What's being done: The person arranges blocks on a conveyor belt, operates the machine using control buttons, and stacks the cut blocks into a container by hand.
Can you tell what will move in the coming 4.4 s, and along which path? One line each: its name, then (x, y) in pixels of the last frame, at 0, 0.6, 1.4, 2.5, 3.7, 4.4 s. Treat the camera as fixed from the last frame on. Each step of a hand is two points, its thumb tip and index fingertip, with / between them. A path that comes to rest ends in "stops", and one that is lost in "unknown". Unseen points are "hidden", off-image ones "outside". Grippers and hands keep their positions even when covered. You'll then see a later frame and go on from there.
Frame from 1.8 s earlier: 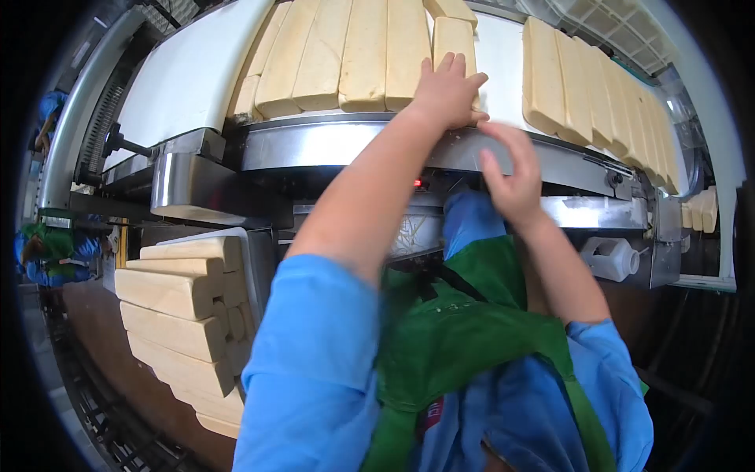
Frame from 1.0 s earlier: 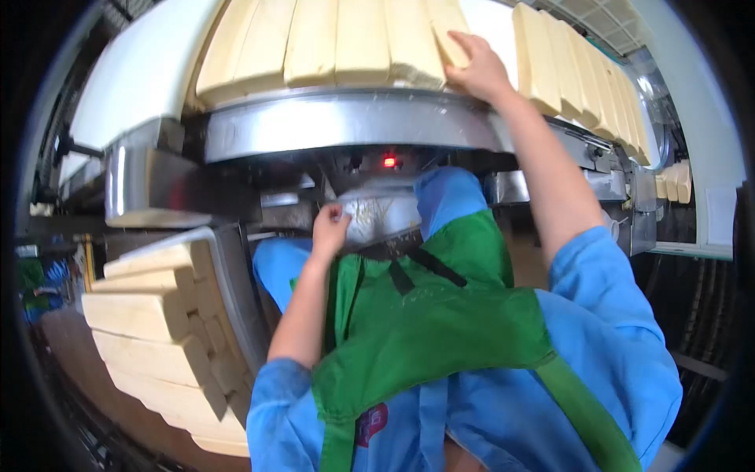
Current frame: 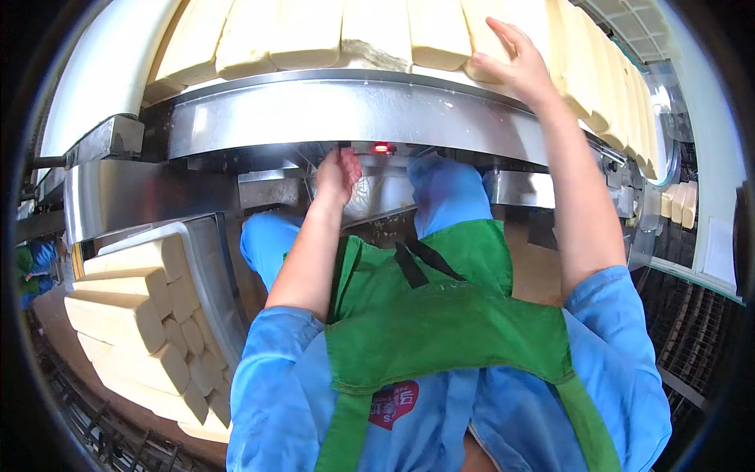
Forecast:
long pale yellow block: (487, 33) outside stops
long pale yellow block: (569, 57) (552, 50) outside stops
long pale yellow block: (591, 71) (591, 71) (571, 58) outside stops
long pale yellow block: hidden hidden (625, 93) (625, 93) (549, 35) (520, 18)
long pale yellow block: hidden hidden hidden (650, 105) (650, 105) (624, 77)
left hand: (335, 146)/(349, 151) (338, 134)/(347, 136) (372, 141)/(385, 144) (382, 139)/(387, 138) (401, 150)/(408, 156) (404, 139)/(414, 143)
right hand: (480, 58)/(489, 29) (536, 75)/(554, 54) (550, 63)/(578, 60) (537, 74)/(547, 49) (546, 75)/(563, 46) (600, 113)/(622, 107)

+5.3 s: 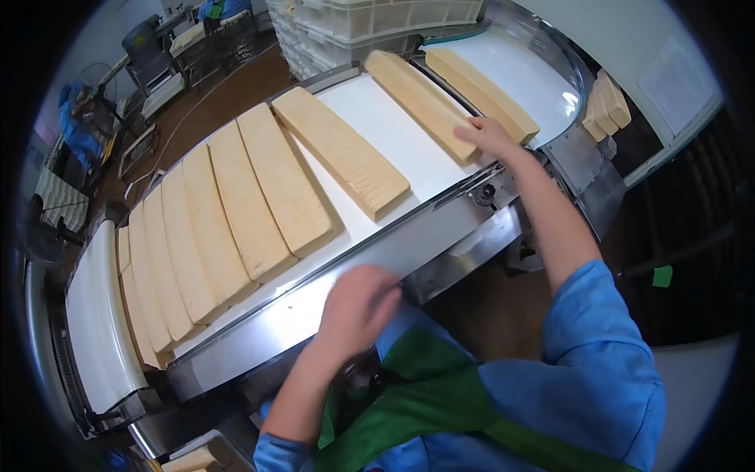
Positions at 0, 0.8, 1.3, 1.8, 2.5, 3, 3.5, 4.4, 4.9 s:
long pale yellow block: (341, 153) (312, 154) (302, 167) (233, 219) stops
long pale yellow block: (422, 104) (348, 140) (175, 267) stops
long pale yellow block: (484, 93) (384, 122) (365, 132) (214, 244) stops
left hand: (393, 298)/(393, 282) (377, 209)/(351, 168) (369, 224)/(339, 189) (313, 471)/(307, 469) outside outside outside outside/(233, 471) outside
right hand: (462, 130)/(469, 124) (416, 161)/(410, 126) (404, 204)/(395, 167) (385, 396)/(387, 400) (357, 390)/(361, 396) (275, 443)/(258, 432) outside (237, 470)/(233, 465) outside/(238, 467)

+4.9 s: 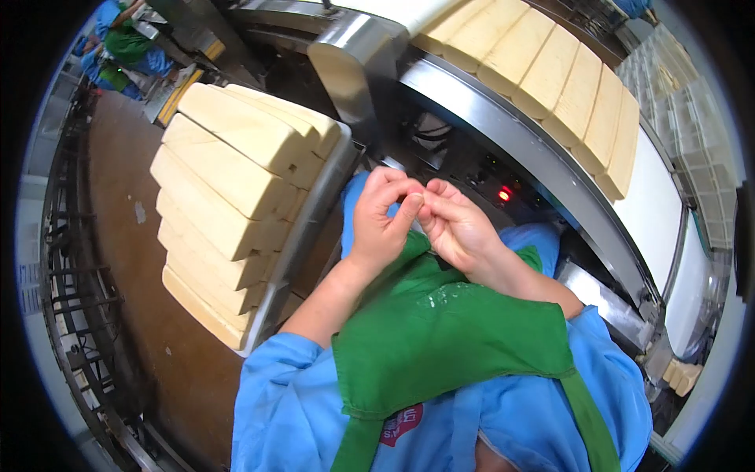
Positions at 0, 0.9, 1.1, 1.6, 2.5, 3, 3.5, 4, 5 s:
long pale yellow block: (215, 169) (183, 227) (191, 261) (615, 152) (642, 149) (632, 126) (600, 74) stops
long pale yellow block: (239, 126) (202, 185) (220, 216) (673, 199) (693, 194) (679, 159) (656, 130) stops
long pale yellow block: (262, 114) (236, 139) (261, 164) (668, 209) (690, 210) (690, 210) (658, 161) (678, 147) (678, 147)
long pale yellow block: hidden hidden hidden hidden hidden hidden (231, 185) (188, 234) (705, 153)
left hand: (415, 195)/(417, 192) (184, 259)/(196, 232) (199, 311)/(214, 259) (546, 196)/(541, 171) (627, 170)/(616, 143) (593, 164)/(610, 132) (582, 162)/(593, 138) (209, 211)/(186, 209) (570, 260)/(608, 196)
right hand: (426, 195)/(427, 186) (262, 152)/(259, 128) (301, 201)/(283, 141) (652, 290)/(649, 221) (649, 216)/(660, 205) (617, 173)/(628, 159) (633, 200)/(645, 184) (602, 175)/(608, 160) (606, 238)/(642, 182)

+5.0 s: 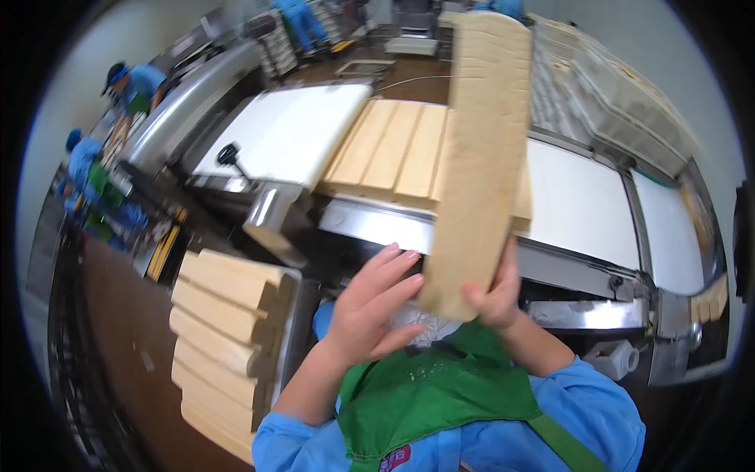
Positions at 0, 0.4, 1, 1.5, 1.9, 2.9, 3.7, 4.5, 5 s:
long pale yellow block: (481, 165) (581, 186) (525, 170) (406, 150) stops
long pale yellow block: (215, 342) (211, 336) (210, 345) (319, 205) (568, 163) (464, 162) stops
long pale yellow block: (218, 310) (218, 310) (218, 310) (218, 310) (218, 310) (218, 305) (560, 183) (491, 165) (491, 165)
long pale yellow block: (224, 280) (224, 280) (224, 280) (224, 280) (224, 280) (224, 280) (232, 279) (228, 292) (536, 157)
left hand: (416, 317)/(404, 266) (245, 312)/(233, 305) (212, 343)/(195, 343) (356, 336)/(297, 268) (298, 275)/(290, 261) (228, 325)/(206, 314) (252, 286)/(231, 281) (238, 308)/(215, 302) (402, 301)/(406, 275)
right hand: (467, 283)/(496, 216) (571, 213)/(582, 197) (514, 210)/(520, 190) (399, 331)/(405, 248) (563, 218)/(572, 187) (429, 282)/(418, 248) (543, 212)/(557, 192) (428, 270)/(420, 238) (542, 206)/(547, 187)

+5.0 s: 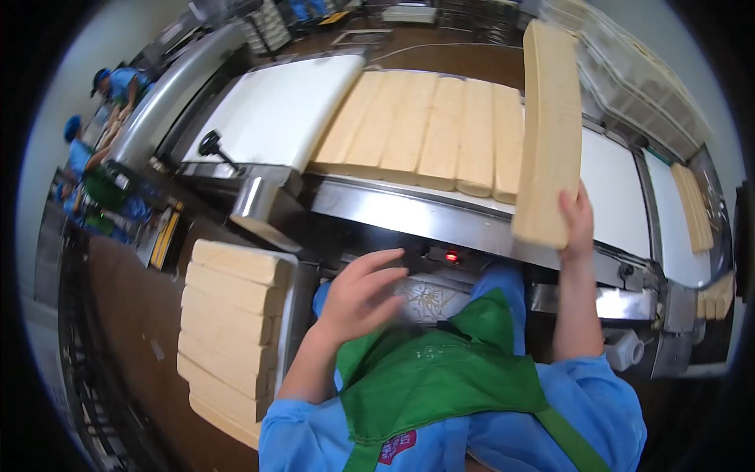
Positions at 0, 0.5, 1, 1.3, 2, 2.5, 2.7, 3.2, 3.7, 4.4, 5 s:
long pale yellow block: (550, 136) (526, 145) (498, 144) stops
long pale yellow block: (221, 360) (221, 360) (208, 388) (211, 392) (546, 145) (537, 154) (518, 142) (459, 117) stops
long pale yellow block: hidden hidden hidden hidden (217, 367) (216, 363) (212, 352) (295, 303) (562, 139) (508, 146) (492, 128)
long pale yellow block: hidden hidden hidden hidden hidden hidden hidden hidden (222, 338) (224, 338) (252, 237)
left hand: (398, 299)/(401, 272) (243, 346)/(234, 342) (224, 380)/(208, 392) (217, 396)/(207, 397) (299, 300)/(296, 286) (233, 358)/(220, 363) (230, 356)/(219, 369) (259, 345)/(215, 319) (268, 300)/(253, 285) (230, 333)/(214, 339) (306, 348)/(249, 288)
right hand: (556, 192)/(560, 169) (524, 186)/(533, 157) (433, 220)/(427, 198) (385, 268)/(374, 253) (561, 183)/(558, 160) (527, 191)/(539, 163) (505, 179)/(518, 154) (417, 263)/(410, 235) (550, 175)/(554, 149) (507, 167)/(511, 144) (364, 328)/(363, 251)

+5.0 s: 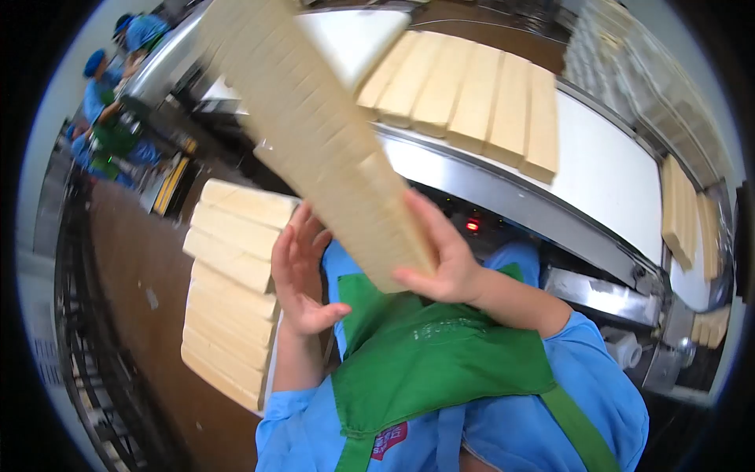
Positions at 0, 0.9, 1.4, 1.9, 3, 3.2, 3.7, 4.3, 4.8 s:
long pale yellow block: (319, 142) (548, 125) (472, 97) stops
long pale yellow block: (228, 260) (230, 260) (222, 254) (534, 150) (574, 137) (577, 140) (508, 110) stops
long pale yellow block: (670, 206) (670, 206) (670, 196) (660, 197) (630, 167) (630, 167) (552, 128) (537, 121) (537, 121)
long pale yellow block: (681, 212) (681, 212) (681, 212) (681, 212) (681, 212) (681, 212) (582, 143) (567, 134) (567, 134)
long pale yellow block: (690, 218) (690, 218) (690, 218) (690, 218) (667, 216) (655, 201) (597, 155) (597, 147) (591, 146)
left hand: (339, 296)/(278, 220) (242, 253)/(220, 263) (250, 245)/(252, 241) (539, 154)/(531, 140) (604, 208)/(613, 175) (610, 212)/(616, 180) (542, 173)/(556, 140) (509, 179)/(513, 157) (294, 289)/(293, 286)
right hand: (403, 280)/(417, 193) (551, 158)/(557, 141) (659, 218)/(671, 213) (651, 222)/(659, 219) (673, 226)/(678, 230) (653, 220)/(664, 204) (599, 170)/(610, 155) (569, 193)/(582, 173) (437, 222)/(440, 226)

